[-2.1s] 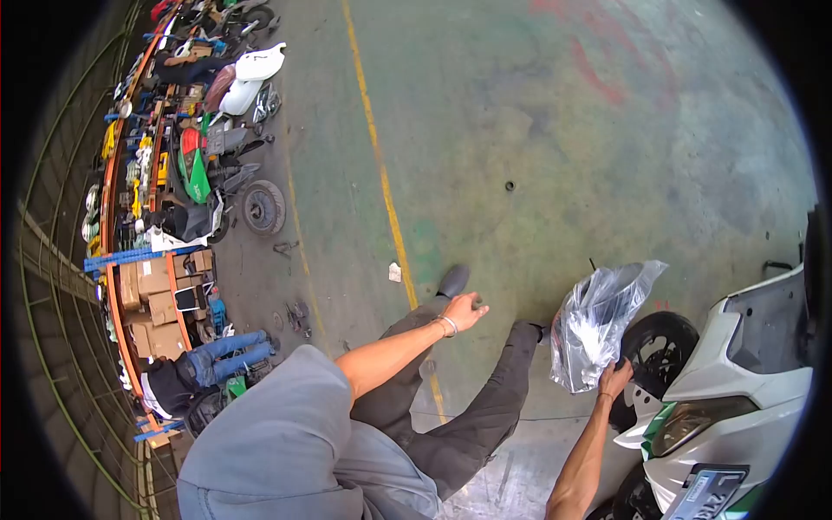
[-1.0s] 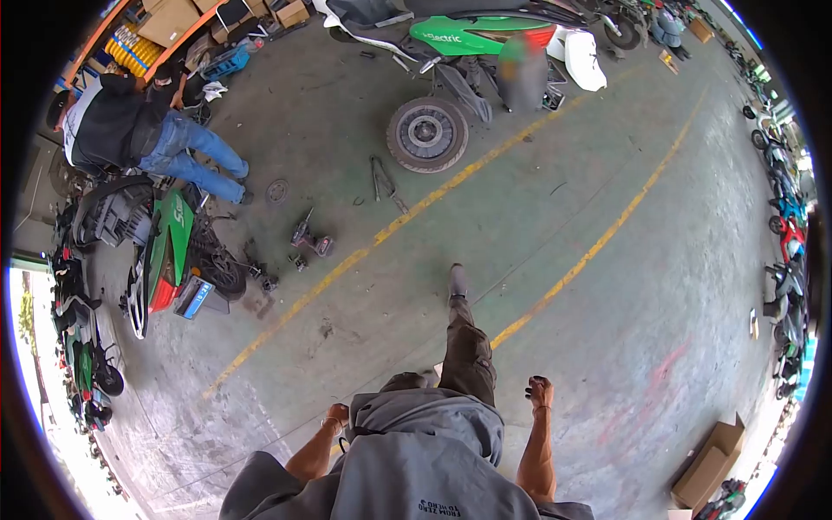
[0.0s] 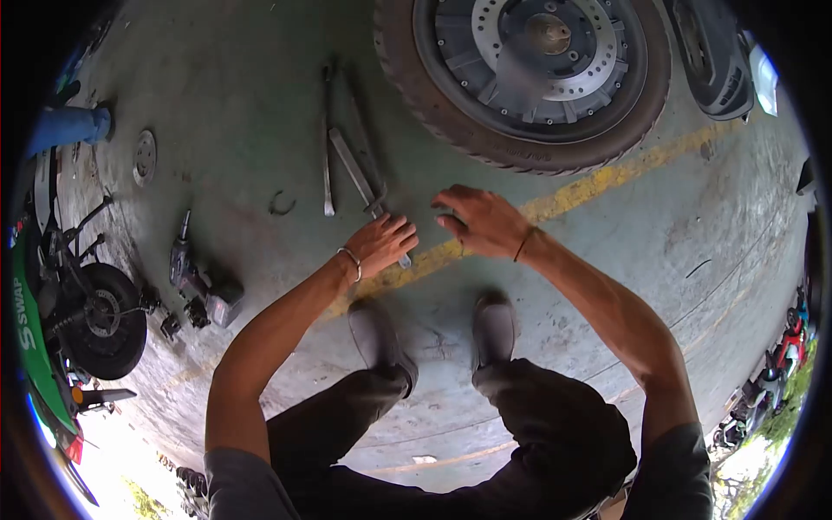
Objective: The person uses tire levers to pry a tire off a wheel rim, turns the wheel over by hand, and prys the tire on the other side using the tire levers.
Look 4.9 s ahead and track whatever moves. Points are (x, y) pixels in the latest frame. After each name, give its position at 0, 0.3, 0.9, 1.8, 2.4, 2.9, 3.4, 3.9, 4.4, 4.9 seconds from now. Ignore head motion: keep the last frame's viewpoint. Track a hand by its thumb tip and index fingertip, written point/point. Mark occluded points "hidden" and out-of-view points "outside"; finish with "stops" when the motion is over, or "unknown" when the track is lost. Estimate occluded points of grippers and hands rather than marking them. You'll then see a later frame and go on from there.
scooter wheel with tire and brake disc: (536, 45) (536, 45) (536, 45) (533, 49) (525, 56) (512, 56) (509, 45) (504, 41) (516, 27) (528, 26)
wide flat steel tire lever: (367, 192) (363, 197) (556, 236) (611, 200) (582, 192) (578, 197) (592, 192) (588, 183) (598, 201) (592, 196)
left hand: (397, 248)/(409, 237) (386, 250)/(393, 242) (509, 200)/(497, 185) outside outside outside outside outside outside outside
right hand: (444, 218)/(440, 205) (451, 251)/(448, 238) (567, 267)/(564, 256) (621, 231)/(618, 204) (581, 228)/(588, 202) (577, 225)/(583, 200) (593, 225)/(598, 201) (589, 210)/(593, 182) (601, 222)/(602, 204) (594, 208)/(593, 196)

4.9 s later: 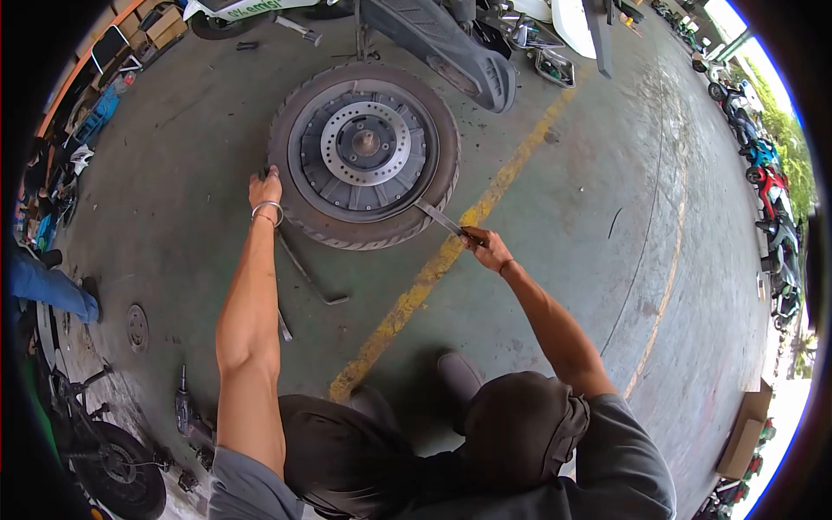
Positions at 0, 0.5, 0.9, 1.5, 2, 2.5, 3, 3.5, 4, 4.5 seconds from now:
wide flat steel tire lever: (458, 230) (462, 235) (457, 225) (453, 223) (445, 211) stops
slim dark tire lever with flattened tip: (282, 321) (282, 321) (282, 321) (282, 321) (282, 321) (279, 306) (255, 314) (478, 206) (467, 215) (468, 216)
left hand: (271, 163)/(255, 172) (281, 137)/(264, 159) (278, 137)/(265, 158) (277, 141)/(265, 160) (278, 142)/(266, 162) (281, 137)/(268, 158) (280, 138)/(262, 157) (280, 138)/(266, 158) (280, 140)/(264, 157) (275, 143)/(264, 162)
right hand: (463, 237)/(461, 231) (459, 239)/(463, 237) (462, 231)/(468, 231) (457, 224)/(463, 222) (328, 296)/(315, 290) (275, 319)/(273, 317) (262, 312)/(266, 313) (476, 189)/(480, 200) (464, 195)/(470, 206) (463, 199)/(465, 206)

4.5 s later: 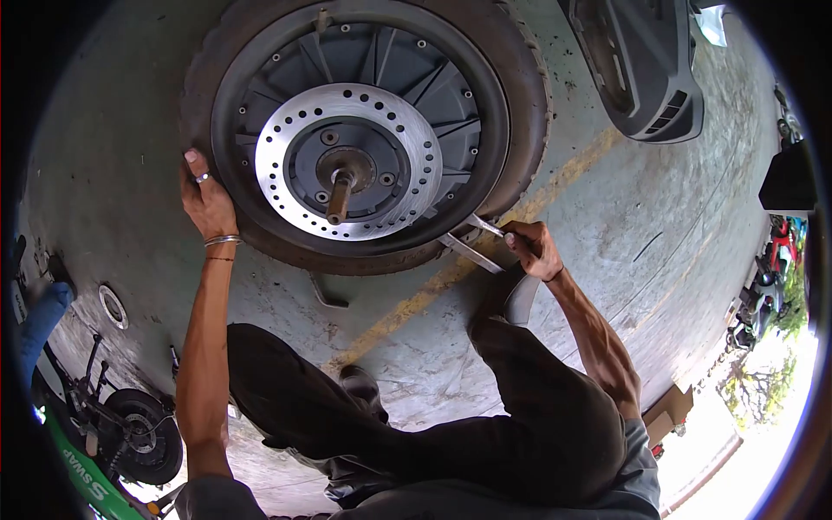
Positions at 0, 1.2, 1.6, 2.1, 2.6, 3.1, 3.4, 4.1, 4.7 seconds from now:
slim dark tire lever with flattened tip: (503, 235) (493, 239) (493, 242) (507, 291) (484, 298) (464, 292) (456, 273) (446, 255) (445, 257)
left hand: (190, 151)/(188, 151) (193, 154)/(182, 158) (187, 155)/(182, 163) (181, 163)/(180, 163) (190, 167)/(178, 171) (191, 164)/(179, 168) stops
right hand: (508, 235)/(507, 243) (497, 240)/(499, 246) (498, 241)/(495, 246) (497, 274)/(496, 294) (472, 297)/(479, 286) (457, 294)/(465, 291) (452, 280)/(457, 275) (437, 262)/(448, 254) (436, 270)/(448, 253)

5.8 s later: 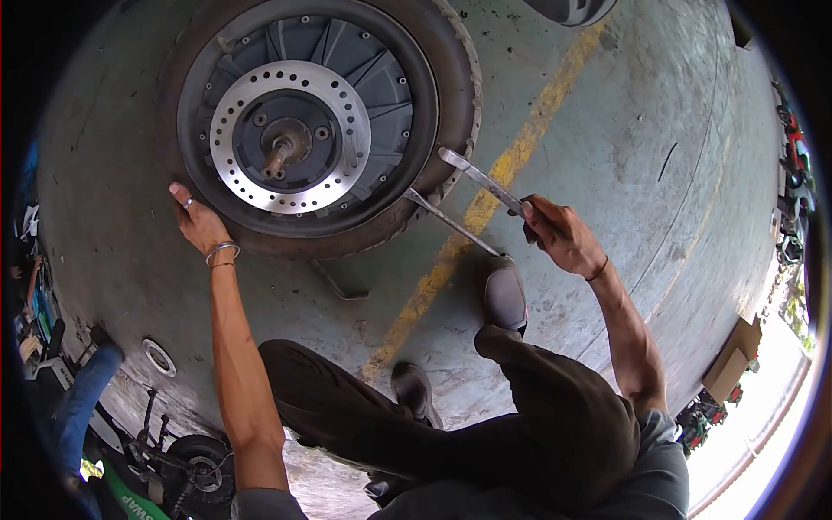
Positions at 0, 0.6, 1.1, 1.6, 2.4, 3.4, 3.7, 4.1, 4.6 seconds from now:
scooter wheel with tire and brake disc: (306, 125) (310, 134) (310, 130) (298, 120) (304, 125) (320, 128) (319, 138) (303, 116) (300, 119)
wide flat steel tire lever: (504, 196) (491, 176) (489, 167) (505, 190) (505, 178) (511, 141) (498, 126) (529, 144) (514, 151)
right hand: (524, 213)/(527, 219) (511, 182)/(515, 189) (501, 168)/(508, 176) (507, 190)/(521, 212) (517, 179)/(530, 195) (527, 144)/(538, 151) (505, 128)/(513, 131) (520, 147)/(543, 160) (521, 154)/(534, 171)

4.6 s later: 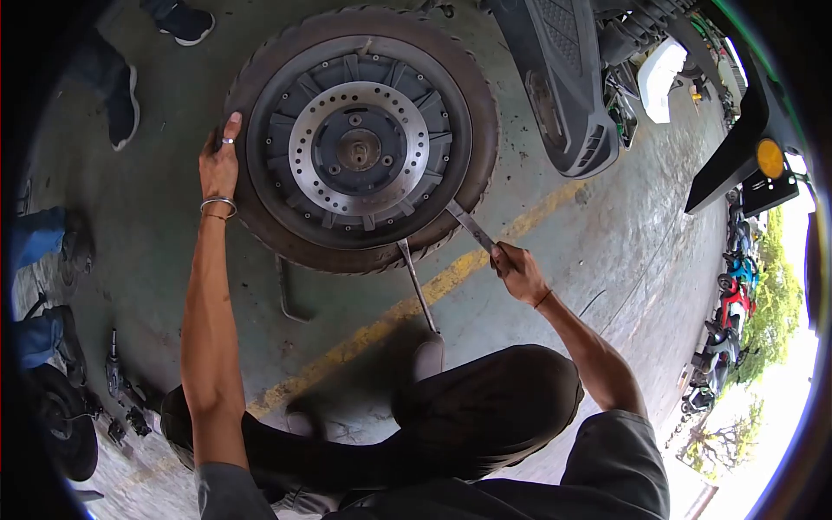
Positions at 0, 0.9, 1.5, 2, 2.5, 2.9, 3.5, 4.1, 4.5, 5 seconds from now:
scooter wheel with tire and brake disc: (359, 143) (348, 168) (361, 142) (361, 148) (366, 151) (357, 143) (363, 144) stops
wide flat steel tire lever: (491, 247) (508, 202) (518, 206) (521, 260) (469, 257) (481, 270) (484, 255) (405, 302) (395, 294) (435, 308)
left hand: (235, 114)/(220, 124) (207, 146)/(202, 127) (238, 111)/(219, 121) (239, 114)/(217, 126) (239, 109)/(227, 120) (241, 116)/(218, 129) (239, 118)/(219, 126) (239, 119)/(231, 125) (237, 119)/(233, 127) (248, 116)/(220, 131)
right hand: (496, 251)/(499, 267) (516, 201)/(524, 208) (525, 213)/(536, 232) (529, 273)/(535, 285) (471, 257)/(475, 274) (476, 260)/(484, 281) (493, 261)/(500, 279) (410, 303)/(410, 327) (397, 296)/(396, 317) (424, 292)/(434, 310)

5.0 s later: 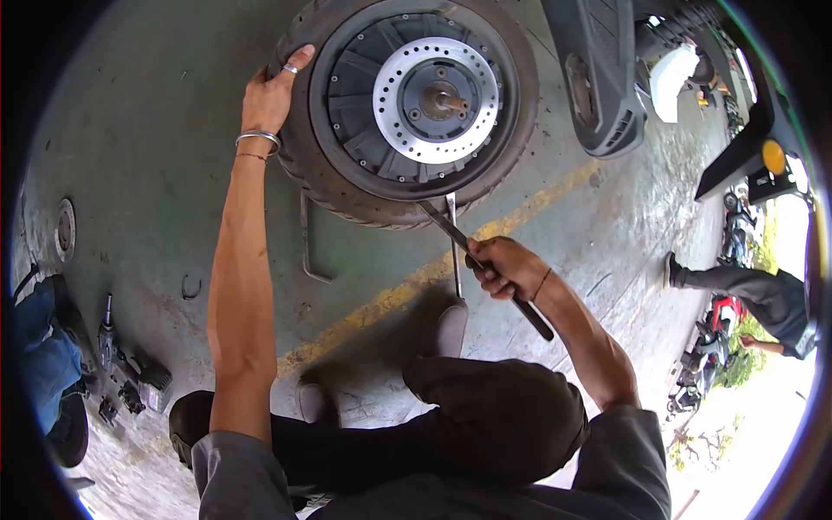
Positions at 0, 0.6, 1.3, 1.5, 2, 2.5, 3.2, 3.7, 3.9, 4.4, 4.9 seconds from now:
scooter wheel with tire and brake disc: (419, 99) (416, 107) (413, 101) (417, 100) (414, 98) (413, 105) (423, 92) (438, 100) (427, 97) (420, 95) (409, 96)
wide flat steel tire lever: (481, 263) (435, 252) (464, 254) (490, 267) (522, 207) (523, 199) (501, 281) (505, 284) (537, 333) (498, 288) (486, 284)
slim dark tire lever with flattened tip: (456, 253) (456, 253) (456, 253) (456, 253) (456, 253) (456, 253) (456, 253) (491, 256) (526, 303) (493, 260) (484, 245)
left hand: (307, 52)/(261, 72) (288, 54)/(274, 61) (299, 49)/(265, 72) (307, 53)/(274, 64) (317, 41)/(265, 57) (315, 42)/(266, 59) (315, 47)/(269, 55) (349, 141)/(282, 125) (322, 95)/(278, 69) (307, 48)/(270, 51) (311, 38)/(263, 57)
right hand: (470, 247)/(481, 264) (436, 255)/(434, 277) (463, 250)/(466, 275) (481, 247)/(481, 270) (525, 208)/(526, 224) (527, 199)/(531, 214) (478, 287)/(488, 286) (503, 289)/(510, 290) (538, 340)/(539, 325) (505, 299)/(504, 265) (494, 296)/(495, 260)

